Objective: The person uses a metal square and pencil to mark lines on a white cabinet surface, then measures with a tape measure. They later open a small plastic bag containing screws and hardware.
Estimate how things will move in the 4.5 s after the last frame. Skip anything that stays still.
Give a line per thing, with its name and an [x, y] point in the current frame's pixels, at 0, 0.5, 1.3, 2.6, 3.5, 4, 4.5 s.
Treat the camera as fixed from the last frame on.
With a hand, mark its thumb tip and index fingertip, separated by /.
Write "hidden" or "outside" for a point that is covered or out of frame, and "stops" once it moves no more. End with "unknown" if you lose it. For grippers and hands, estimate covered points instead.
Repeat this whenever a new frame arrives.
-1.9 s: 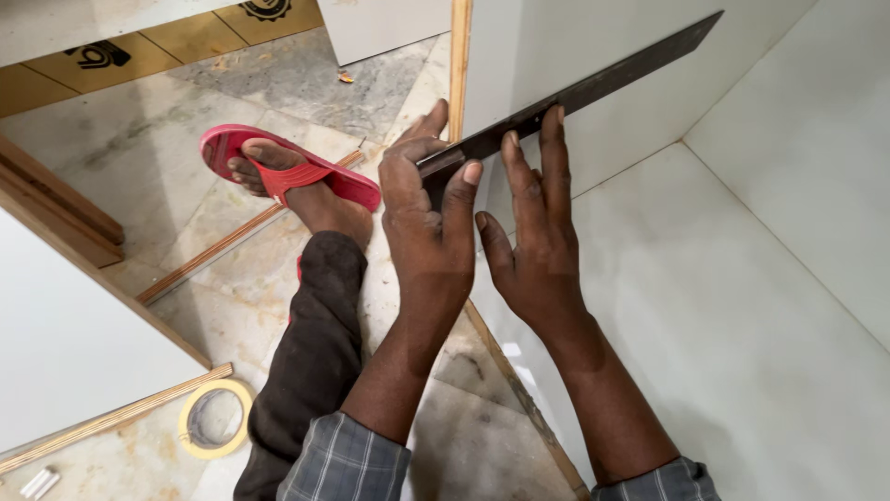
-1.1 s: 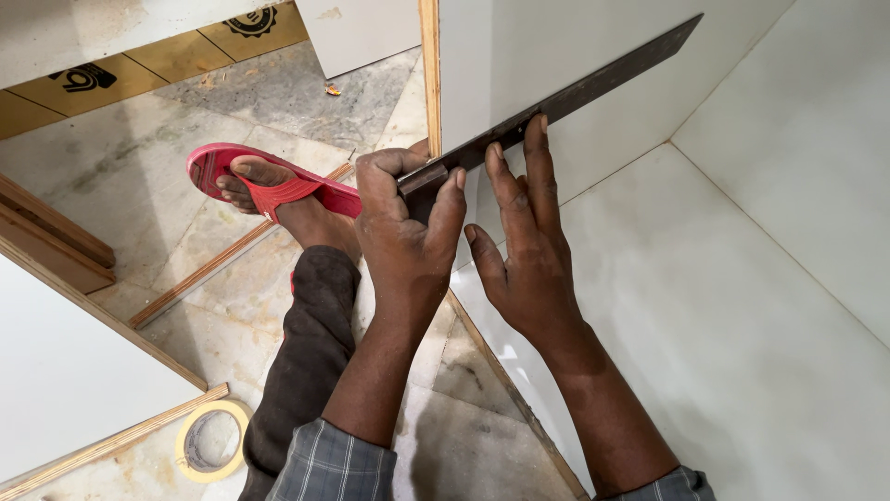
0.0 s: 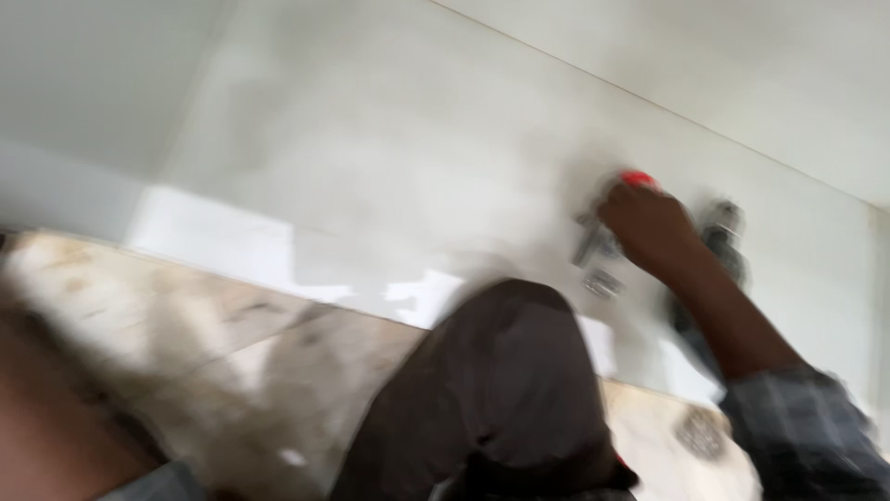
black pencil: [588, 239] [517, 226] hidden hidden hidden hidden hidden

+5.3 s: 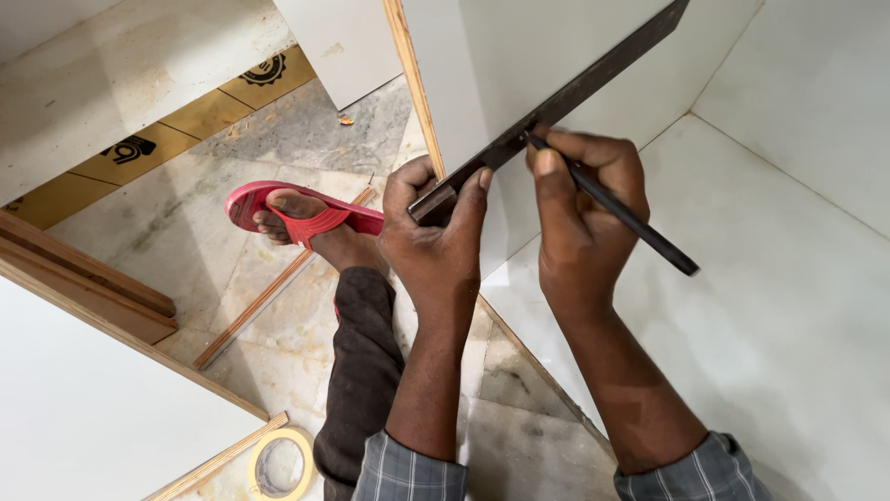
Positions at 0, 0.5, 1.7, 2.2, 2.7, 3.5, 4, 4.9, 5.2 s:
dark metal try square: [551, 110] [546, 111] [592, 433] [718, 257] [826, 149] [616, 126] [663, 25] outside outside
black pencil: [612, 203] [624, 239] outside [574, 394] [664, 321] [606, 182] [586, 162] [592, 149] [593, 149]
left hand: [481, 175]/[447, 168] [479, 171]/[445, 164] outside [314, 463]/[292, 440] [286, 428]/[270, 411] [525, 256]/[527, 239] [611, 103]/[605, 98] [604, 104]/[612, 87] [604, 105]/[610, 86]
right hand: [549, 159]/[553, 153] [579, 191]/[562, 158] outside [510, 338]/[574, 314] [603, 265]/[676, 225] [580, 139]/[631, 104] [578, 135]/[598, 95] [575, 132]/[606, 92] [571, 132]/[606, 95]

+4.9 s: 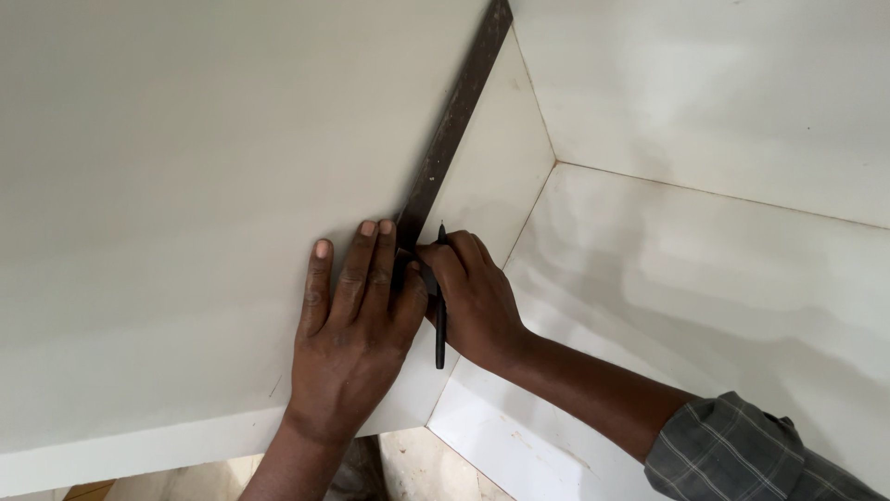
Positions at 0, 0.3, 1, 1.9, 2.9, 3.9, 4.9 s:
black pencil: [441, 299] [441, 300] [437, 298] [434, 298] [433, 295] [591, 84] outside
left hand: [405, 289]/[405, 272] [404, 290]/[401, 273] [397, 289]/[395, 276] [393, 290]/[395, 267] [390, 283]/[390, 262] stops
right hand: [423, 287]/[423, 254] [419, 290]/[424, 258] [415, 291]/[418, 256] [410, 288]/[416, 257] [407, 286]/[414, 255] [534, 52]/[528, 43] [512, 15]/[532, 35]

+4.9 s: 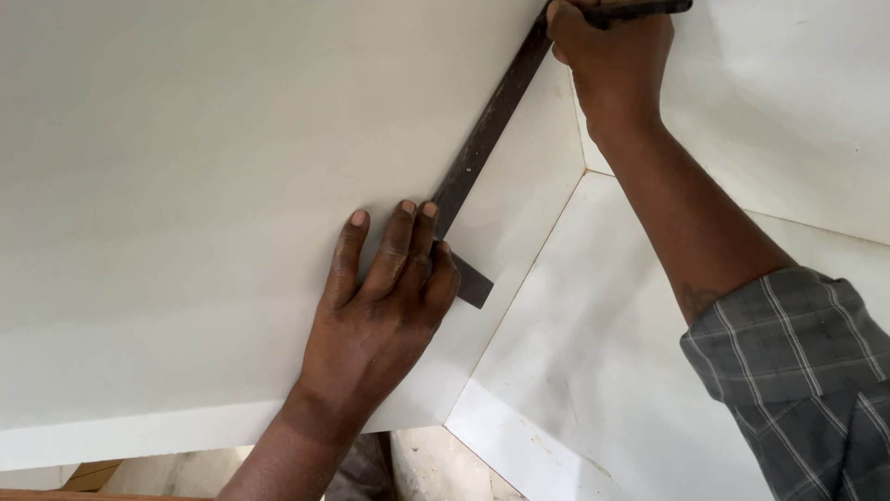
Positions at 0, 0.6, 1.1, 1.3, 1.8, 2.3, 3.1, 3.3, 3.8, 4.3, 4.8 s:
dark metal try square: [480, 143] [479, 145] [477, 146] [479, 147] [476, 144] [476, 145] [479, 147] [478, 147] [528, 207] [596, 338] [610, 336]
black pencil: [623, 10] [628, 10] [628, 9] [610, 12] [628, 3] [625, 7] [504, 226] [484, 293] [541, 354] [696, 457] [700, 450]
left hand: [431, 269]/[428, 255] [431, 269]/[428, 256] [431, 268]/[428, 255] [432, 271]/[429, 256] [432, 268]/[428, 254] [431, 269]/[428, 254] [436, 271]/[428, 255] [436, 270]/[429, 253] [474, 344]/[480, 314] [625, 456]/[625, 423] [633, 450]/[637, 416]
right hand: [561, 22]/[581, 42] [566, 24]/[580, 39] [565, 18]/[586, 42] [563, 10]/[588, 33] [568, 18]/[585, 32] [564, 19]/[580, 35] [475, 208]/[489, 173] [442, 295]/[460, 238] [499, 357]/[513, 317] [658, 468]/[638, 421] [670, 462]/[656, 412]

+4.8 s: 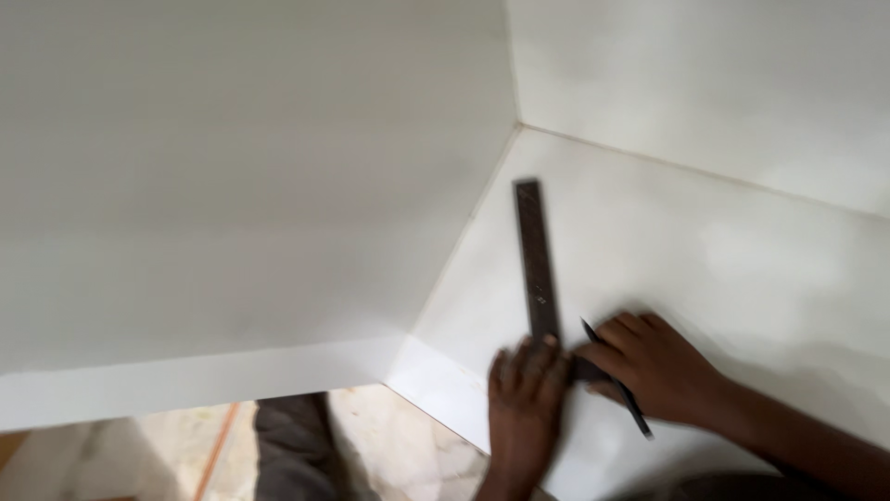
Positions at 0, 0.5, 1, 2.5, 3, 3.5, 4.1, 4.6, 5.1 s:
dark metal try square: [538, 278] [550, 283] [542, 285] [557, 234] stops
black pencil: [617, 381] outside hidden hidden [446, 285] stops
red tape measure: hidden outside hidden [549, 291] [472, 30] [461, 48] [470, 28] [470, 32] [468, 35]
left hand: [561, 386]/[564, 354] [560, 388]/[542, 355] [590, 398]/[579, 360] [527, 311]/[568, 230] unknown
right hand: [592, 392]/[580, 349] outside unknown

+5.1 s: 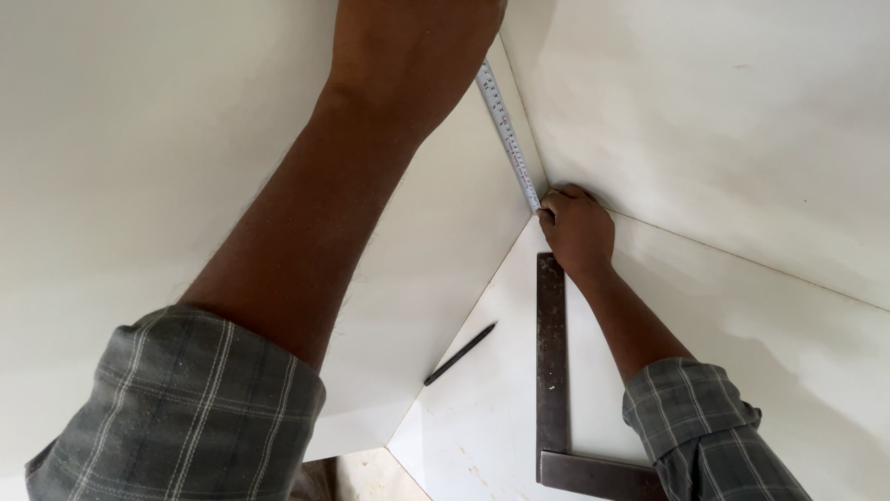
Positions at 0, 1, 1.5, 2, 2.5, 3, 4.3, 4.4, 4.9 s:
dark metal try square: [552, 367] [552, 367] [552, 367] [552, 367] [552, 367] [552, 367] [415, 201] [396, 192] [381, 185]
red tape measure: [498, 109] [498, 110] [393, 175] [432, 430] [483, 445] [488, 442] [443, 464] stops
left hand: outside/[442, 32] outside/[438, 36] [415, 195]/[417, 204] [463, 416]/[444, 384] [512, 445]/[481, 396] [511, 438]/[481, 401] [393, 371]/[381, 347] [367, 346]/[364, 332] [347, 319]/[359, 269]
right hand: [542, 214]/[545, 211] [541, 214]/[546, 213] [553, 194]/[565, 193] [554, 263]/[562, 254] [497, 403]/[496, 395] [511, 401]/[501, 392] [409, 346]/[430, 301] [393, 337]/[410, 292] [379, 311]/[387, 282]

